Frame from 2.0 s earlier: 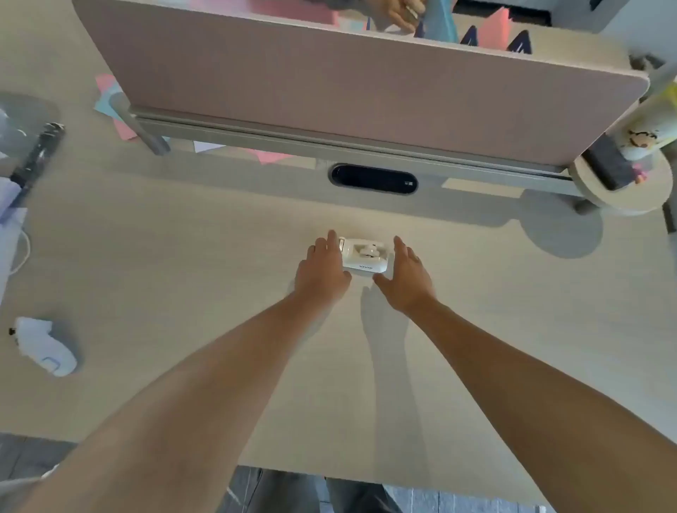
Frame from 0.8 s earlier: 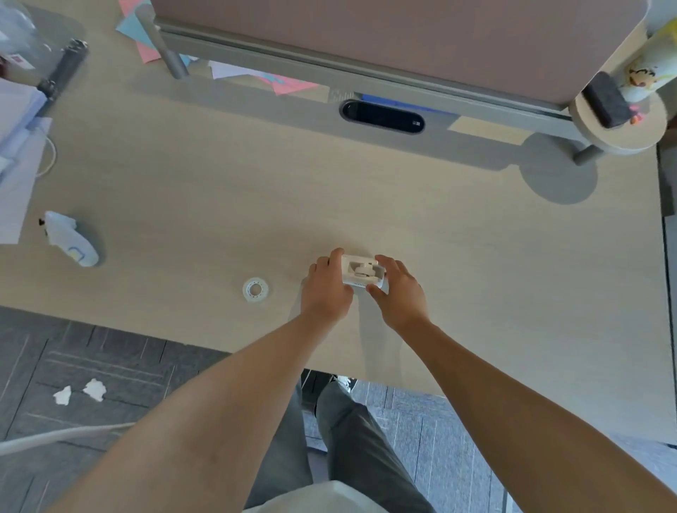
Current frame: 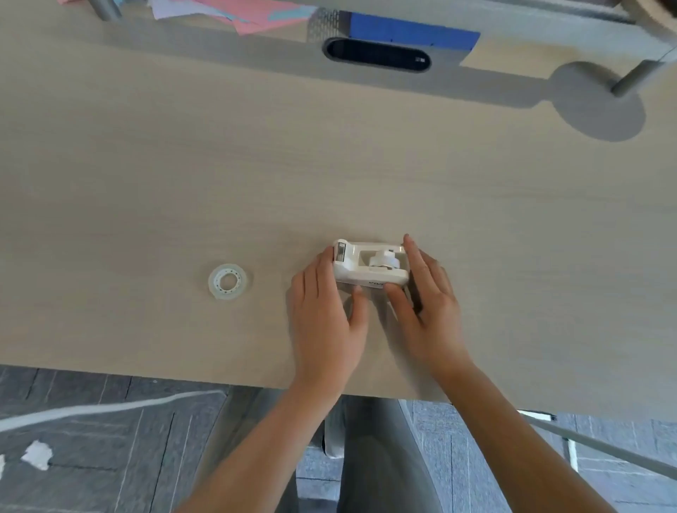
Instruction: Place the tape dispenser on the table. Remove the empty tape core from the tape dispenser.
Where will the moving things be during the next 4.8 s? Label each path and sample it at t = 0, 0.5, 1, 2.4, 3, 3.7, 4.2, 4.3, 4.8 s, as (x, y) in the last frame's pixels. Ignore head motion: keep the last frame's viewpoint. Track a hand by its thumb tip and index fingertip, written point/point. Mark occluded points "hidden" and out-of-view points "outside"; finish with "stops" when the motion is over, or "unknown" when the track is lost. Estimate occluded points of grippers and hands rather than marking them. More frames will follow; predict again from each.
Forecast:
white tape dispenser: (370, 265) (362, 307) (362, 332) (345, 399) (313, 432) stops
small white plastic spindle hub: (384, 259) (383, 275) (384, 288) (387, 286) (295, 323) (296, 328) (293, 334) stops
empty white tape core ring: (384, 260) (383, 275) (383, 290) (385, 291) (293, 328) (294, 332) (291, 340) stops
left hand: (355, 288)/(332, 251) (364, 314)/(343, 263) (363, 323)/(356, 278) (349, 331)/(336, 294) (277, 320)/(285, 315) (283, 329)/(288, 320) (280, 330)/(286, 321) (279, 331)/(287, 321) (278, 332)/(288, 326)
right hand: (396, 285)/(412, 239) (395, 293)/(409, 250) (388, 309)/(414, 263) (404, 288)/(394, 282) (305, 329)/(305, 318) (305, 326)/(302, 324) (301, 345)/(299, 332) stops

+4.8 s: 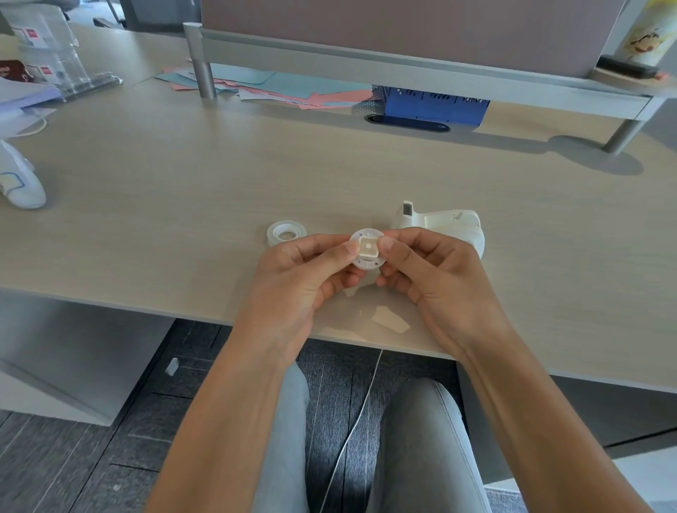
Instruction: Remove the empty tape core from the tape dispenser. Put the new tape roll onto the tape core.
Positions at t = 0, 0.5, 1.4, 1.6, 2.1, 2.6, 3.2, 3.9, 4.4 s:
small white plastic spindle hub: (368, 248) (367, 245) (380, 240) (362, 236) (343, 234) (345, 235) (355, 212) (347, 216) (347, 222)
empty white tape core ring: (368, 249) (367, 245) (338, 276) stops
clear tape roll: (287, 234) (287, 234) (287, 234) (287, 234) (286, 236) (291, 235) (325, 216) (320, 219) (326, 215)
left hand: (350, 251)/(360, 247) (350, 246)/(358, 242) (333, 259)/(329, 260) (321, 255)/(325, 255) (262, 251)/(281, 222) (288, 242)/(292, 233) (309, 216)/(321, 214) (305, 223)/(315, 216) (315, 224)/(319, 202)
right hand: (385, 247)/(373, 245) (384, 242)/(384, 227) (380, 238)/(381, 231) (364, 233)/(362, 225) (345, 230)/(344, 224) (347, 231)/(345, 223) (355, 221)/(359, 196) (345, 229)/(348, 196) (344, 237)/(346, 201)

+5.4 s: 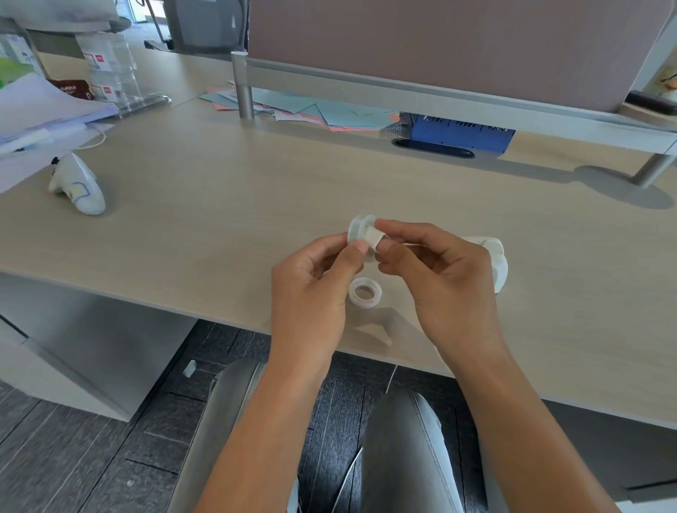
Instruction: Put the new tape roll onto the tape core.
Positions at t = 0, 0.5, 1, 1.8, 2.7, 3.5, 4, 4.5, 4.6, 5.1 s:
small white plastic spindle hub: (374, 238) (374, 241) (377, 245) (377, 244) (368, 251) (371, 254) (378, 239) (378, 238) stops
clear tape roll: (362, 235) (361, 236) (362, 241) (364, 239) (356, 246) (357, 248) (362, 238) (361, 233) (363, 234) (358, 237)
left hand: (361, 240)/(375, 233) (360, 240)/(375, 234) (365, 248)/(376, 240) (366, 247)/(375, 240) (355, 251)/(368, 247) (357, 256)/(369, 247) (356, 245)/(370, 239) (365, 248)/(372, 238) (367, 246)/(375, 237) (358, 243)/(369, 233)
right hand: (388, 240)/(385, 224) (389, 242)/(380, 230) (393, 246)/(383, 234) (395, 245)/(384, 229) (384, 252)/(371, 237) (383, 252)/(372, 242) (396, 239)/(390, 221) (396, 239)/(384, 223) (386, 244)/(383, 223) (384, 238)/(376, 215)

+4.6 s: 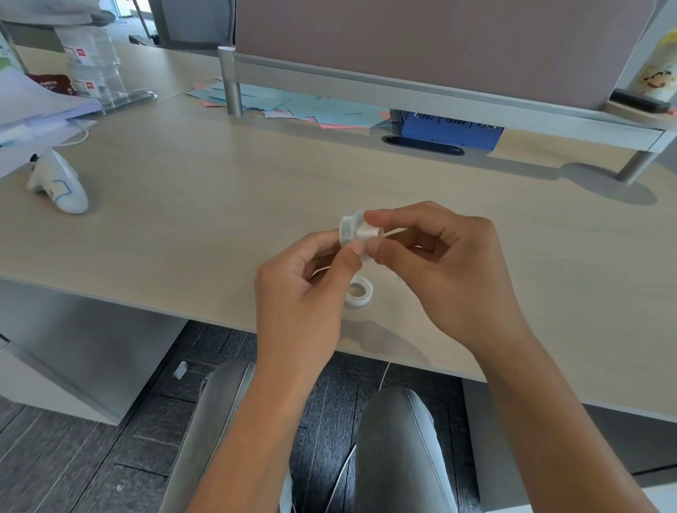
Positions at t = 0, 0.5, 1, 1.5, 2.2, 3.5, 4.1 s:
small white plastic spindle hub: (368, 233) (364, 232) (372, 223) (368, 232) (361, 233) (367, 235) (394, 251)
clear tape roll: (352, 231) (347, 233) (352, 226) (348, 231) (344, 233) (356, 233) (390, 243)
left hand: (357, 242)/(365, 233) (347, 239)/(358, 229) (357, 234)/(369, 223) (353, 240)/(362, 232) (345, 240)/(358, 233) (344, 239)/(360, 231) (395, 259)/(394, 242)
right hand: (376, 241)/(372, 219) (374, 234)/(365, 211) (377, 232)/(373, 208) (373, 243)/(375, 221) (366, 241)/(361, 222) (382, 235)/(386, 206) (417, 259)/(407, 244)

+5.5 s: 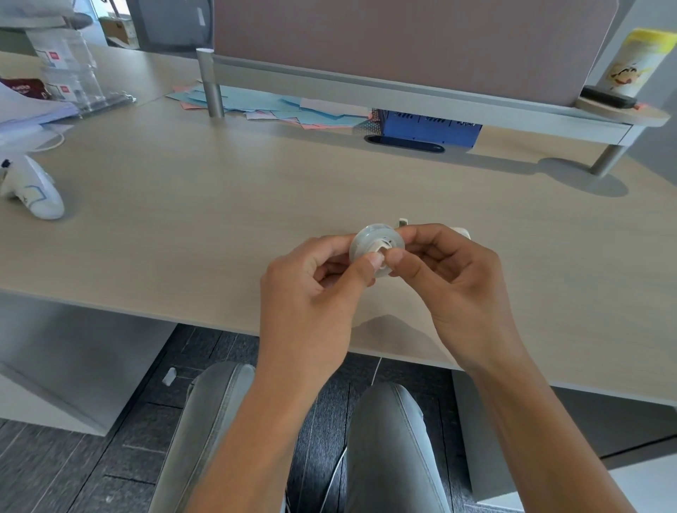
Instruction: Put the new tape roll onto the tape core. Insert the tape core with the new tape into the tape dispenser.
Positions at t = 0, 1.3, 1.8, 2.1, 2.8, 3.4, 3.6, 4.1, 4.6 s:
white tape dispenser: (457, 232) (457, 232) (457, 232) (457, 232) (443, 246) (441, 247) (439, 248) (441, 247) (458, 256)
small white plastic spindle hub: (381, 252) (492, 252) (480, 246) (491, 220) (457, 234) hidden hidden hidden hidden
clear tape roll: (377, 249) (494, 251) (481, 244) (491, 218) (457, 230) (448, 233) (447, 234) (445, 233) (450, 232)
left hand: (378, 254)/(380, 242) (475, 257)/(482, 255) (471, 244)/(471, 239) (435, 233)/(431, 212) (434, 261)/(393, 222) (433, 260)/(399, 230) (431, 261)/(402, 234) (434, 254)/(402, 214) (446, 227)/(446, 216)
right hand: (393, 255)/(392, 245) (513, 250)/(490, 251) (488, 247)/(478, 245) (491, 222)/(494, 217) (458, 233)/(460, 228) (463, 233)/(458, 232) (463, 232)/(456, 229) (458, 236)/(456, 222) (460, 237)/(474, 220)

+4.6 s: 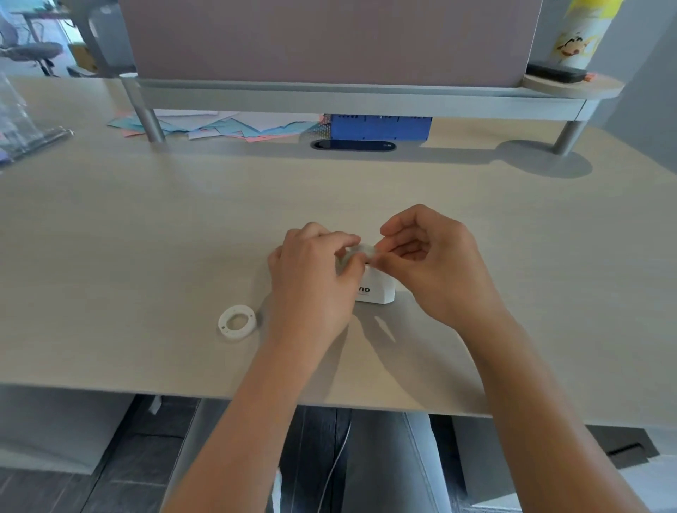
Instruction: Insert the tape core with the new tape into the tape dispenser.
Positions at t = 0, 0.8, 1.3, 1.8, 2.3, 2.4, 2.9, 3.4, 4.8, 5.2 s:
left hand: (358, 248)/(360, 235) (360, 241)/(368, 241) (343, 236)/(353, 233) (349, 242)/(355, 240) (340, 240)/(340, 235) (347, 237)/(340, 237) (357, 231)/(343, 257) (342, 221)/(345, 233) (320, 234)/(324, 242) (303, 244)/(301, 258)
right hand: (373, 257)/(385, 238) (375, 256)/(386, 239) (373, 254)/(380, 234) (374, 254)/(379, 233) (369, 252)/(376, 231) (369, 252)/(375, 231) (366, 253)/(374, 232) (368, 256)/(372, 229) (357, 253)/(356, 248) (355, 248)/(350, 240)

